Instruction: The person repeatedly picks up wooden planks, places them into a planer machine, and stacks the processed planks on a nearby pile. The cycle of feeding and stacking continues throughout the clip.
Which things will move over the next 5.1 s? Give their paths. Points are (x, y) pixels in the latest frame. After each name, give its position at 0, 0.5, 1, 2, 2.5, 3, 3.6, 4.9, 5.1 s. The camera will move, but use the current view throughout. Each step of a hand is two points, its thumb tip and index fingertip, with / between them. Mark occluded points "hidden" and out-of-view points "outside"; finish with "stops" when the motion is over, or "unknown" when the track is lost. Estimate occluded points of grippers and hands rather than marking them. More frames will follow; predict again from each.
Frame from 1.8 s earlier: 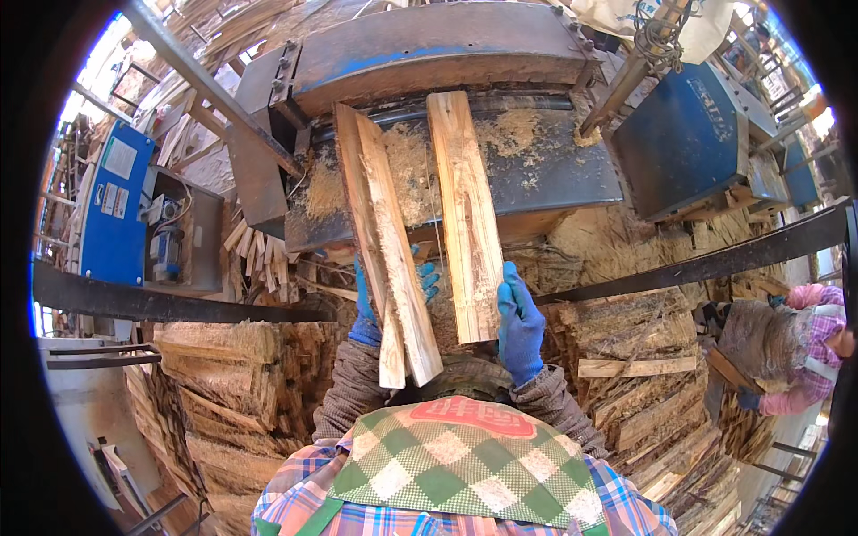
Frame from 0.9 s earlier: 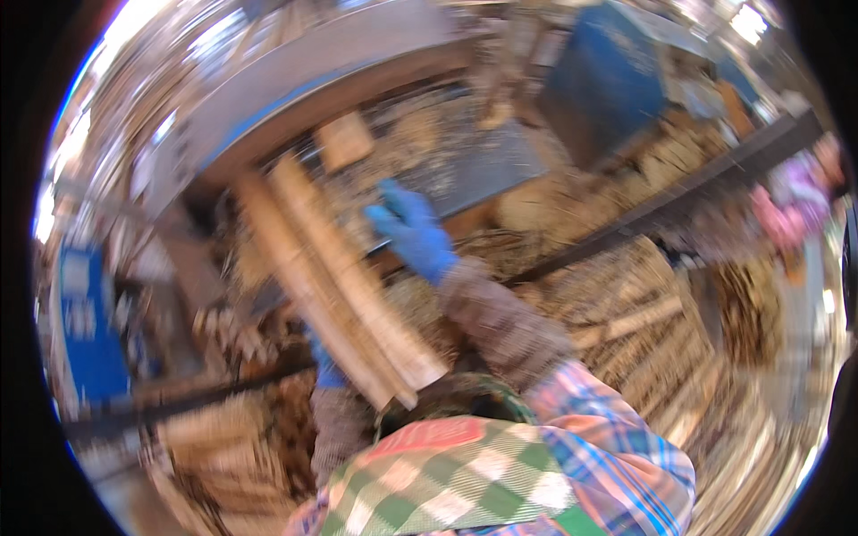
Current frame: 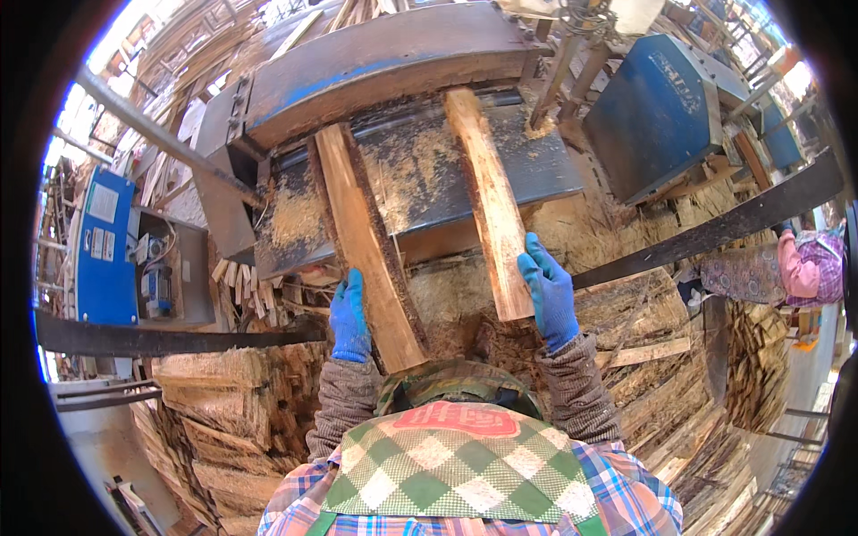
pale wooden plank: (492, 201) (473, 159) (455, 99) hidden hidden hidden hidden hidden hidden
bark-edged wooden plank: (367, 248) (351, 256) (373, 244) (414, 203) (393, 127) hidden hidden hidden hidden
bark-edged wooden plank: hidden hidden hidden hidden hidden hidden hidden outside (296, 513)
left hand: (347, 277)/(354, 276) (346, 284)/(355, 281) (361, 268)/(365, 270) (433, 293)/(397, 251) (358, 224)/(333, 199) (368, 236)/(345, 209) outside/(381, 529) outside/(309, 525) (305, 528)/(301, 503)
right hand: (519, 260)/(525, 239) (503, 187)/(510, 166) (501, 158)/(508, 144) (450, 227)/(457, 205) (444, 168)/(458, 157) (473, 171)/(475, 147) (400, 250)/(392, 231) outside/(305, 514) (377, 532)/(336, 492)

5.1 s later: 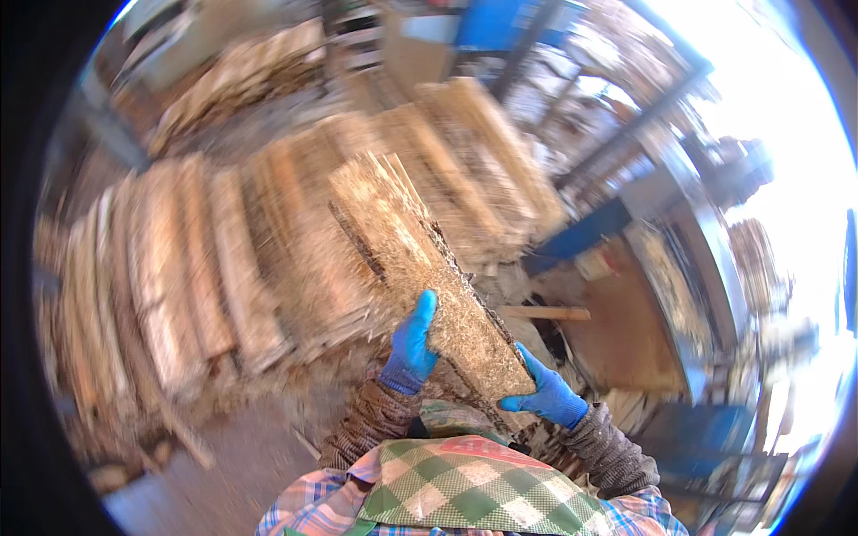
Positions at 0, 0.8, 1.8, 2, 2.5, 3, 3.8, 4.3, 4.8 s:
pale wooden plank: hidden (723, 358) (745, 319) (745, 319) hidden hidden hidden hidden hidden
pale wooden plank: hidden (635, 326) (645, 302) (654, 304) (671, 340) (680, 315) hidden hidden hidden
bark-edged wooden plank: (432, 288) (613, 310) (627, 278) (632, 290) (611, 273) (615, 281) (664, 342) (675, 337) (695, 316)
left hand: (418, 305)/(432, 290) (633, 308)/(635, 330) (647, 283)/(643, 303) (660, 293)/(651, 300) (644, 274)/(629, 269) (637, 284)/(635, 263) (671, 312)/(667, 299) (653, 265)/(653, 246) (654, 272)/(651, 255)
right hand: (502, 405)/(511, 342) (652, 384)/(650, 385) (698, 347)/(698, 350) (695, 340)/(692, 340) (657, 373)/(662, 372) (686, 335)/(684, 337) (652, 375)/(657, 375) (674, 368)/(676, 370) (694, 360)/(695, 361)

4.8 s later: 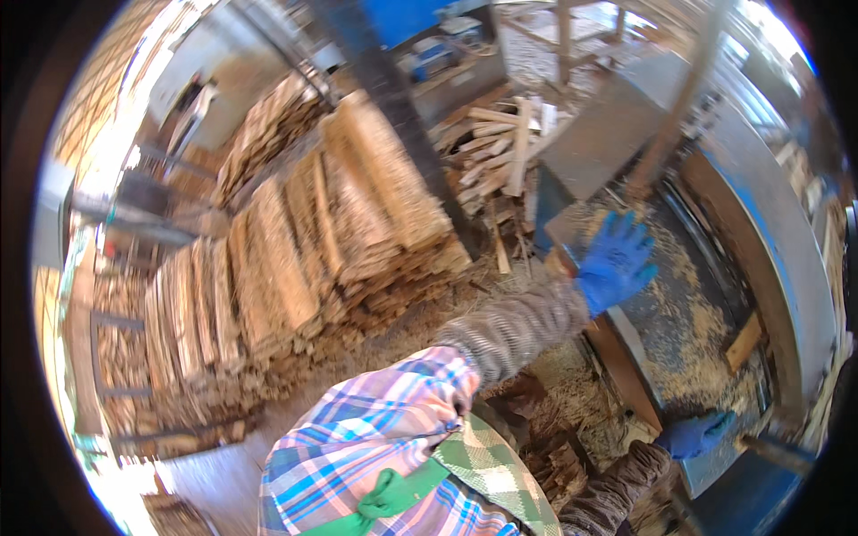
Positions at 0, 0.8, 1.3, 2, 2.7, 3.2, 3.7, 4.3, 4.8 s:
knotty yellow plank: hidden (262, 277) (268, 258) (418, 326) (641, 400) (667, 381) (727, 339) hidden hidden
wide wooden plank: hidden hidden hidden hidden (604, 359) (630, 344) (627, 338) (639, 351) (673, 307)
bark-edged wooden plank: hidden hidden hidden (440, 298) (588, 328) (616, 315) (605, 304) (589, 273) (581, 261)
left hand: (646, 273)/(645, 243) (283, 337)/(290, 334) (284, 323)/(293, 308) (391, 312)/(439, 305) (554, 343)/(576, 357) (590, 331)/(603, 345) (573, 307)/(593, 326) (567, 276)/(589, 297) (557, 266)/(581, 296)
right hand: (721, 420)/(728, 419) (328, 350)/(324, 321) (278, 293)/(295, 247) (446, 457)/(496, 428) (580, 450)/(597, 444) (619, 432)/(629, 430) (709, 380)/(716, 380) (577, 404)/(604, 400) (647, 350)/(668, 347)

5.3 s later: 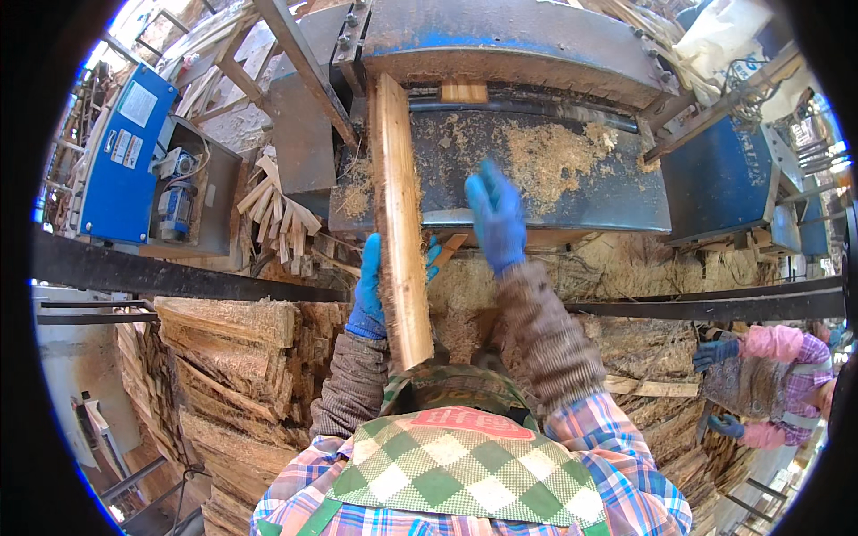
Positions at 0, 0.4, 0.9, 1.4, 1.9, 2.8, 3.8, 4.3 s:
pale wooden plank: (402, 221) (465, 222) (459, 159) hidden hidden hidden hidden hidden
bark-edged wooden plank: (383, 228) (399, 229) (398, 219) (418, 225) (568, 216) hidden hidden hidden
bark-covered wooden plank: hidden hidden hidden hidden hidden (250, 456) (237, 457) (299, 483)
left hand: (375, 237)/(415, 226) (397, 245)/(383, 226) (391, 254)/(367, 230) (412, 248)/(389, 222) (562, 347)/(543, 286) (416, 395)/(398, 382) (236, 462)/(250, 452) (306, 500)/(305, 468)
right hand: (473, 186)/(489, 168) (495, 298)/(507, 271) (494, 180)/(509, 162) (472, 231)/(481, 208) (587, 276)/(593, 256) (461, 254)/(459, 225) (250, 453)/(240, 421) (350, 490)/(326, 460)

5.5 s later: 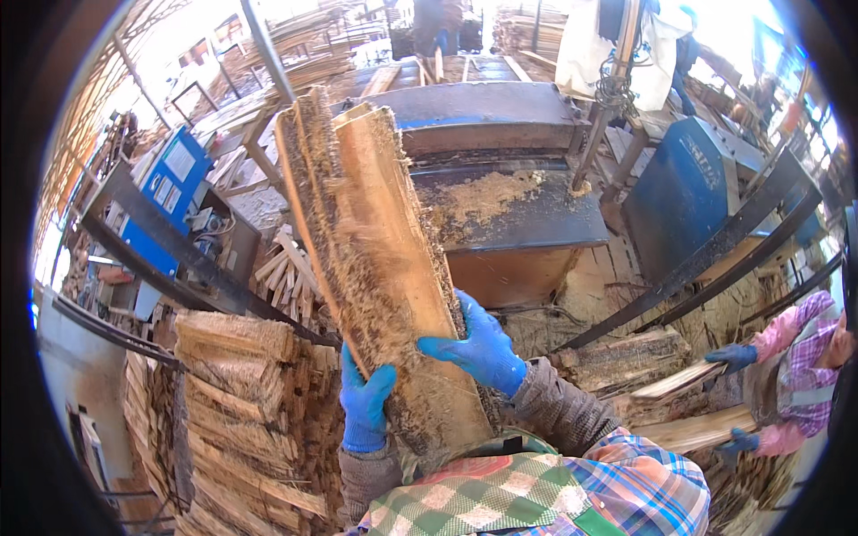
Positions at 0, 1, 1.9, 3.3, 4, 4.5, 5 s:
orange-brown wooden plank: (409, 255) (463, 256) (471, 193) hidden hidden hidden hidden
pale wooden plank: hidden (408, 283) (406, 280) (420, 200) hidden hidden hidden
wide wooden plank: hidden hidden hidden (387, 259) (409, 258) (421, 251) (420, 199)
bark-covered wooden plank: (369, 281) (377, 281) (377, 280) (367, 256) (365, 275) (364, 268) (363, 267)
left hand: (378, 364)/(344, 338) (347, 311)/(368, 290) (350, 302)/(357, 287) (340, 273)/(392, 279) (347, 276)/(380, 272) (342, 278)/(362, 267) (342, 267)/(392, 269)
right hand: (418, 342)/(440, 290) (486, 308)/(498, 294) (495, 197)/(506, 193) (444, 209)/(456, 201) (425, 335)/(444, 300) (448, 311)/(453, 289) (442, 204)/(455, 196)

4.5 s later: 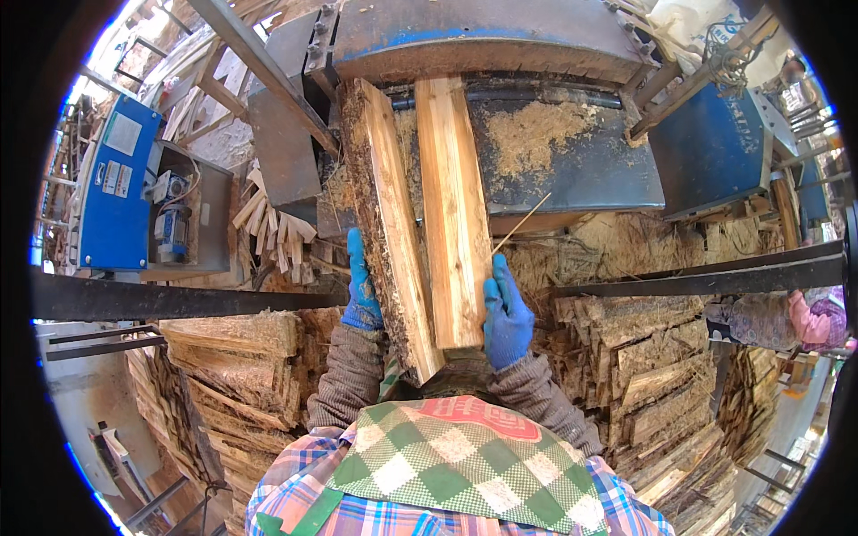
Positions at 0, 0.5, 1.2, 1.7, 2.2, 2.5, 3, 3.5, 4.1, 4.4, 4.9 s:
wide wooden plank: (454, 212) (447, 137) hidden hidden hidden hidden hidden hidden hidden hidden hidden
tan wooden plank: (401, 228) (401, 233) (493, 241) (485, 173) (464, 95) hidden hidden hidden hidden hidden hidden
narrow wooden plank: hidden hidden (428, 245) (429, 221) (424, 228) (504, 235) (591, 215) (576, 162) (556, 83) hidden hidden
narrow wooden plank: hidden hidden hidden hidden hidden hidden (471, 225) (473, 226) (482, 220) (505, 225) (573, 199)
bark-covered wooden plank: (378, 234) (379, 237) (405, 246) (404, 224) (386, 245) (396, 252) (441, 212) (433, 209) (443, 199) (464, 220) (479, 217)
left hand: (352, 251)/(373, 228) (351, 239)/(414, 229) (387, 259)/(421, 245) (392, 238)/(425, 230) (368, 263)/(385, 248) (366, 265)/(408, 249) (450, 243)/(463, 230) (464, 249)/(464, 244) (472, 244)/(474, 236) (479, 233)/(467, 226) (494, 232)/(463, 227)
right hand: (494, 291)/(498, 261) (479, 146)/(494, 133) (516, 308)/(531, 280) (516, 190)/(524, 173) (476, 231)/(486, 210) (525, 311)/(516, 316) (597, 271)/(590, 291) (599, 192)/(611, 181) (581, 159)/(581, 152) (534, 295)/(544, 269) (594, 248)/(598, 232)

